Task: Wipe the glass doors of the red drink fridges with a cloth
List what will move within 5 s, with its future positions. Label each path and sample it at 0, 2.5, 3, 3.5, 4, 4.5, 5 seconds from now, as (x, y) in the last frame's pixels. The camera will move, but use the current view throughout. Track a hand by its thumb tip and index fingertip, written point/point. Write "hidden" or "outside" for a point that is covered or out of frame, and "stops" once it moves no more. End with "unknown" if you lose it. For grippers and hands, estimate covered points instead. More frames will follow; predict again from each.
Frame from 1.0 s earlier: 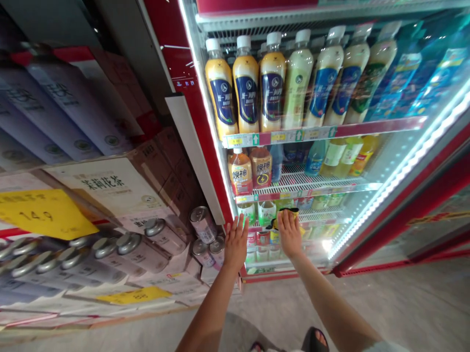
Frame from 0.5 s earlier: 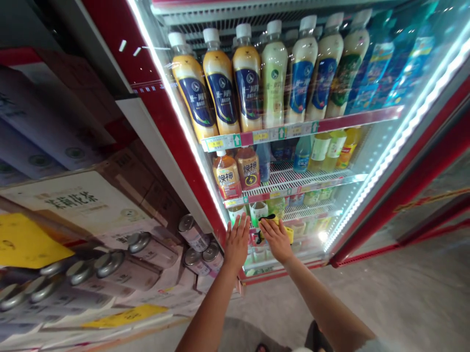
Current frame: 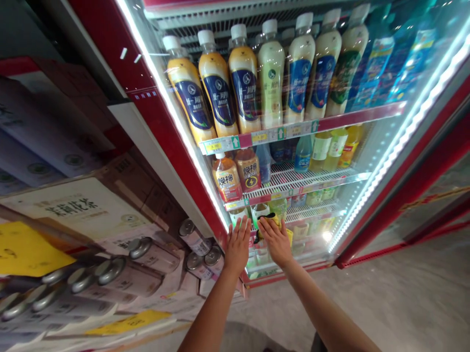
yellow and black cloth: (275, 230) (318, 218) (323, 213) (336, 200) (347, 198) (356, 206) (359, 214)
left hand: (242, 239)/(250, 220) (298, 225)/(310, 208) (305, 222)/(316, 205) (311, 218)/(326, 201) (319, 220)/(334, 203) (322, 222)/(336, 206) (323, 225)/(336, 211)
right hand: (268, 234)/(258, 221) (324, 206)/(334, 198) (334, 202)/(340, 196) (347, 193)/(355, 187) (353, 193)/(366, 185) (359, 199)/(375, 190) (358, 208)/(371, 195)

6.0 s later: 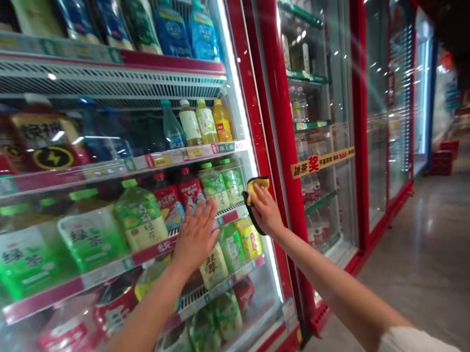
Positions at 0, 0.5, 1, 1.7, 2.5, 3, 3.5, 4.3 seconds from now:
yellow and black cloth: (257, 202) (246, 194) (230, 207) (219, 207) (209, 211) (189, 222) (164, 232) (93, 268)
left hand: (218, 230)/(217, 206) (219, 237)/(216, 211) (200, 247)/(194, 218) (176, 270)/(172, 237) (226, 232)/(220, 206) (198, 243)/(197, 217) (170, 248)/(183, 228) (124, 277)/(112, 252)
right hand: (257, 209)/(248, 194) (249, 205)/(237, 192) (234, 218)/(221, 207) (215, 211)/(201, 192) (238, 197)/(224, 194) (217, 222)/(200, 209) (207, 235)/(192, 226) (184, 252)/(153, 243)

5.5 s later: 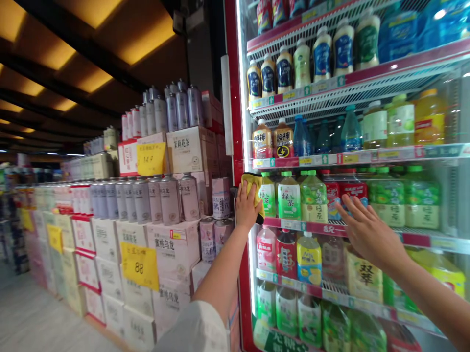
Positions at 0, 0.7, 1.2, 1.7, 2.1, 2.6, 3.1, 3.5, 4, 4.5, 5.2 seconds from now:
yellow and black cloth: (250, 196) (263, 238) (284, 227) (308, 226) (337, 228) (368, 232) (405, 248) (437, 227) (465, 248) outside (427, 252)
left hand: (260, 201)/(254, 187) (271, 242)/(269, 226) (291, 237)/(297, 221) (312, 240)/(323, 223) (331, 245)/(357, 235) (359, 252)/(393, 245) (393, 264)/(439, 266) (437, 250)/outside outside outside (429, 282)/(461, 266)
right hand: (348, 225)/(334, 203) (349, 222)/(334, 201) (371, 234)/(350, 213) (394, 255)/(370, 234) (417, 267)/(385, 240) outside/(437, 250) outside outside outside outside outside

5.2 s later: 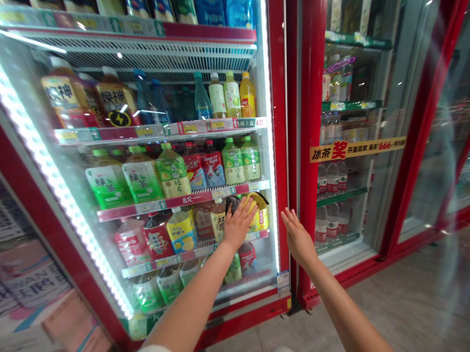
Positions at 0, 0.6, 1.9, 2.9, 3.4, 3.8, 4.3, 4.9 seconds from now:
yellow and black cloth: (247, 205) (233, 223) (164, 243) (137, 264) (126, 270) (103, 289) (121, 295) (135, 274)
left hand: (248, 225)/(257, 209) (234, 239)/(246, 224) (177, 252)/(174, 229) (150, 270)/(146, 248) (139, 275)/(131, 253) (120, 283)/(99, 270) (135, 292)/(114, 279) (151, 280)/(140, 262)
right hand: (291, 230)/(279, 212) (269, 231)/(257, 211) (231, 239)/(221, 218) (213, 240)/(189, 227) (213, 243)/(191, 227) (209, 244)/(190, 232) (209, 245)/(189, 233) (213, 243)/(191, 228)

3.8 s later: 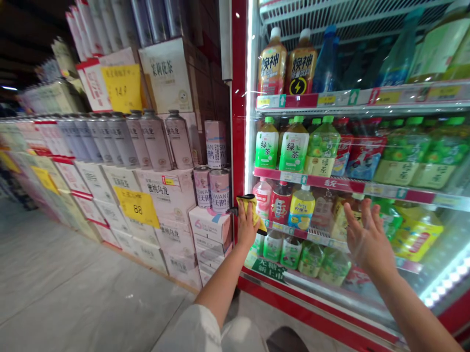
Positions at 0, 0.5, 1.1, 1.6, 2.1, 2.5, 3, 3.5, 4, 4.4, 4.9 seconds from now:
yellow and black cloth: (248, 213) (255, 223) (264, 214) (271, 220) (272, 218) (287, 226) (285, 226) (268, 227) (287, 206) (318, 209) (356, 213)
left hand: (256, 215)/(249, 199) (261, 226)/(254, 210) (271, 225)/(271, 207) (280, 229)/(279, 211) (280, 228)/(281, 212) (290, 238)/(298, 222) (285, 238)/(293, 226) (274, 233)/(276, 218) (298, 214)/(294, 196) (328, 222)/(337, 207) (358, 228)/(375, 216)
right hand: (349, 227)/(350, 206) (349, 228)/(351, 207) (353, 228)/(348, 203) (355, 227)/(351, 204) (354, 225)/(351, 203) (354, 226)/(350, 202) (354, 225)/(351, 203) (355, 225)/(351, 203) (371, 233)/(352, 210) (406, 257)/(389, 225) (444, 277)/(430, 242)

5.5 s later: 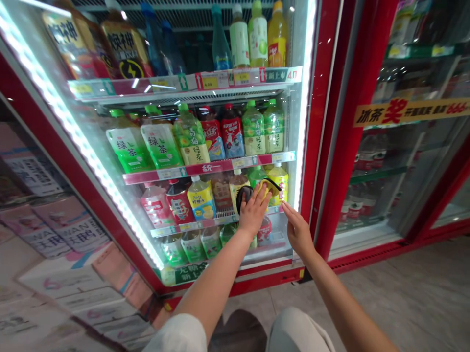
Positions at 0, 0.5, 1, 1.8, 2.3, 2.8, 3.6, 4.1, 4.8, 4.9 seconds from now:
yellow and black cloth: (258, 195) (258, 209) (270, 214) (280, 217) (286, 204) (282, 206) (292, 238) (281, 230) (250, 222) (241, 236)
left hand: (261, 207)/(272, 191) (255, 226)/(258, 202) (246, 236)/(253, 218) (256, 237)/(264, 224) (257, 236)/(263, 221) (256, 232)/(256, 216) (258, 237)/(260, 223) (246, 237)/(246, 224) (214, 246)/(209, 235) (212, 246)/(208, 235)
right hand: (290, 220)/(281, 203) (262, 221)/(261, 201) (266, 225)/(268, 209) (276, 218)/(282, 204) (271, 211)/(284, 197) (277, 213)/(277, 200) (295, 230)/(309, 224) (273, 235)/(271, 222) (241, 234)/(236, 223) (237, 245)/(227, 239)

